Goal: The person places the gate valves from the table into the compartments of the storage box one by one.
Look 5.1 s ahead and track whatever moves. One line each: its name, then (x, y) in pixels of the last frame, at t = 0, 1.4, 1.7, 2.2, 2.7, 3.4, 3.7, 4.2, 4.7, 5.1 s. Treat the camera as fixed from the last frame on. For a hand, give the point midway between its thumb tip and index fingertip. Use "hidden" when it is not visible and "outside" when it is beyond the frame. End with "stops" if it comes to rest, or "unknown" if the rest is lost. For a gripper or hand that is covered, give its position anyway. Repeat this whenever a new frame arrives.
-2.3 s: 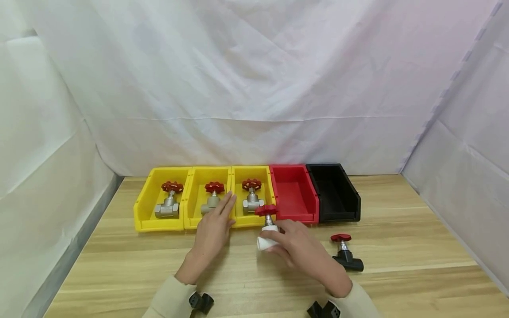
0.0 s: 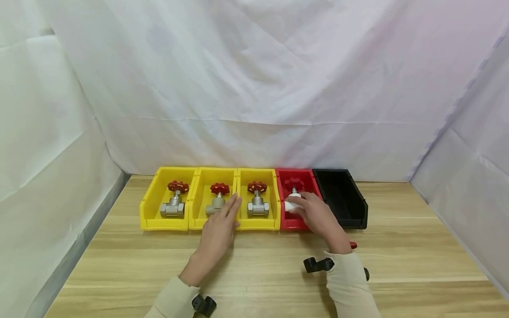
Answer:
right hand: (289, 207) (287, 211) (288, 211) (288, 211) (291, 209) (297, 217) (312, 230) (338, 251) (346, 263) (342, 269)

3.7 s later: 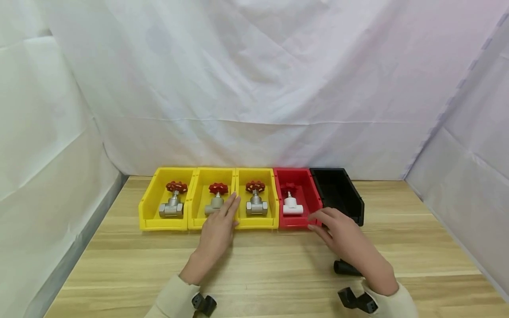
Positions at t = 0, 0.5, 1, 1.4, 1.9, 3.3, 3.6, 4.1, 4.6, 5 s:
black gate valve with red handle: (346, 262) (346, 262) (346, 262) (347, 257) (346, 257) (347, 232) (346, 219) (340, 202) (333, 196) (330, 198)
right hand: (310, 228) (336, 249) (344, 260) (340, 266) (340, 270) (344, 244) (343, 231) (337, 213) (331, 206) (329, 207)

